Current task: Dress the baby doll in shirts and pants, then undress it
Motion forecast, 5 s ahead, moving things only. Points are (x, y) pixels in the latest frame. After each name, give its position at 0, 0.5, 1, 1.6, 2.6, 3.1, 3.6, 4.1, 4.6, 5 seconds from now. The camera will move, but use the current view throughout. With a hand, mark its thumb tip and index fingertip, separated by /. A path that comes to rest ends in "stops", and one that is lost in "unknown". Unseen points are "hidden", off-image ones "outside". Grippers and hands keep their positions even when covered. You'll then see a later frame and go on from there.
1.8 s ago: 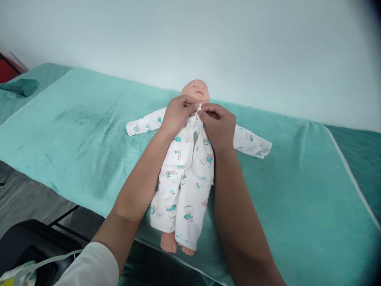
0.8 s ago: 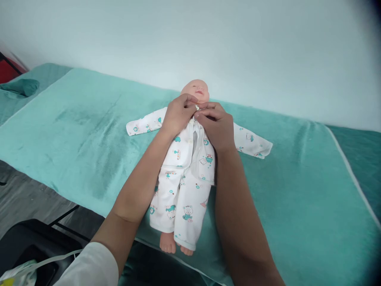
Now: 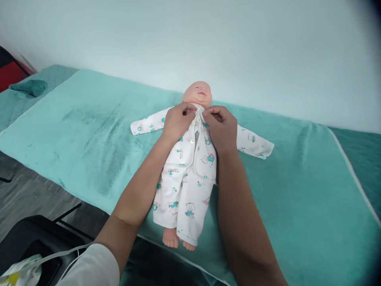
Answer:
white baby shirt with teal print: (193, 143) (191, 140) (190, 141) (190, 142) (189, 144) (189, 142) (194, 134) stops
left hand: (193, 113)/(197, 113) (194, 126)/(194, 127) (199, 120)/(196, 122) (197, 121)/(197, 122) (195, 125)/(199, 121) (192, 127)/(196, 125) (195, 143)/(189, 143) (197, 145)/(191, 145) stops
right hand: (204, 113)/(205, 114) (197, 134)/(204, 135) (205, 124)/(204, 127) (200, 128)/(202, 124) (192, 137)/(196, 126) (193, 150)/(197, 136) (199, 144)/(204, 149) (198, 140)/(202, 150) (197, 138)/(201, 151) (199, 140)/(199, 148)

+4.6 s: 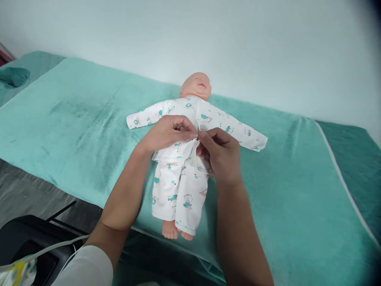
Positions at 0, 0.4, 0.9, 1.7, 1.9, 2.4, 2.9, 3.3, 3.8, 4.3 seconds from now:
white baby shirt with teal print: (197, 126) (196, 126) (196, 126) (196, 126) (197, 126) (196, 127) (190, 130) (189, 136) (192, 133) (192, 132)
left hand: (199, 136)/(193, 136) (198, 137)/(193, 137) (195, 138)/(189, 137) (196, 138)/(190, 133) (195, 139)/(189, 132) (190, 135)/(190, 132) (183, 113)/(186, 105) (199, 119)/(207, 110) (199, 109)/(205, 100) (199, 109)/(206, 101)
right hand: (198, 130)/(201, 143) (200, 132)/(199, 141) (190, 143)/(197, 139) (188, 146)/(198, 140) (187, 146)/(198, 140) (202, 133)/(208, 134) (197, 135)/(200, 118) (195, 134)/(195, 116) (198, 113)/(197, 102) (198, 110)/(196, 102)

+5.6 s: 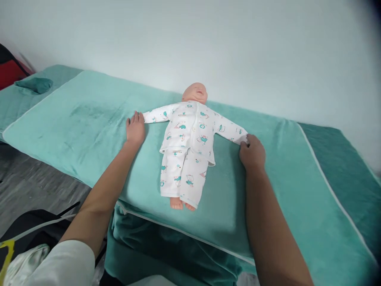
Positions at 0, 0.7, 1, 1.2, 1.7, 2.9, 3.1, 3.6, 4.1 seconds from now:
white baby pants with teal print: (183, 176) (183, 176) (183, 176) (183, 176) (180, 168) (181, 169) (182, 170) stops
left hand: (139, 124)/(140, 113) (138, 141)/(141, 130) (144, 198)/(149, 188) (147, 245)/(154, 234) (158, 227)/(159, 211) (162, 188)/(160, 179) (164, 192)/(161, 187) (151, 174)/(154, 169) (183, 141)/(175, 128)
right hand: (243, 142)/(245, 135) (208, 176)/(203, 163) (196, 213)/(199, 198) (180, 212)/(181, 198) (177, 193)/(174, 194) (184, 197)/(186, 191) (189, 200)/(194, 202) (208, 192)/(208, 191) (209, 153)/(205, 141)

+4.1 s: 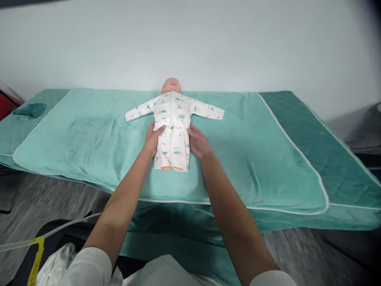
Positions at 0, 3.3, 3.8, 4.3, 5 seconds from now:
left hand: (165, 126)/(159, 119) (75, 240)/(62, 254) unknown
right hand: (186, 129)/(183, 122) (206, 157)/(200, 153) stops

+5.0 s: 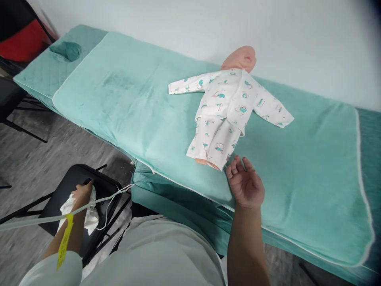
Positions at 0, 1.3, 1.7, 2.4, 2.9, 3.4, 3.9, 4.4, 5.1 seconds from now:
bundle of cream baby clothes: (79, 211) (72, 222) (111, 249) (213, 156) (307, 164) (301, 170) stops
left hand: (96, 180)/(84, 187) (76, 206)/(74, 201) (100, 265)/(116, 218) (187, 187)/(187, 166) (176, 180)/(178, 176) (183, 154)/(188, 152) (233, 72)/(242, 69) (230, 75)/(243, 72) (230, 75)/(242, 70)
right hand: (250, 169)/(245, 159) (251, 179)/(238, 167) (173, 257)/(151, 210) (214, 177)/(217, 157) (302, 173)/(324, 165) (245, 161)/(255, 151) (245, 74)/(246, 69) (244, 76)/(244, 71) (246, 70)/(249, 70)

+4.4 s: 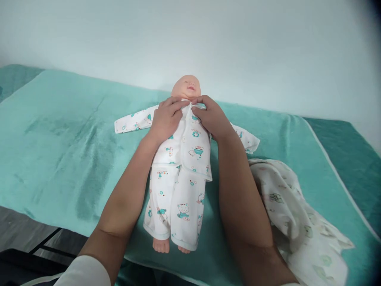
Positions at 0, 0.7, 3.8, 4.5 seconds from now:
white baby shirt with teal print: (184, 138) (185, 137) (189, 127) (187, 140)
left hand: (177, 111)/(191, 106) (177, 111)/(189, 104) (225, 162)/(221, 161) (187, 108)/(192, 103)

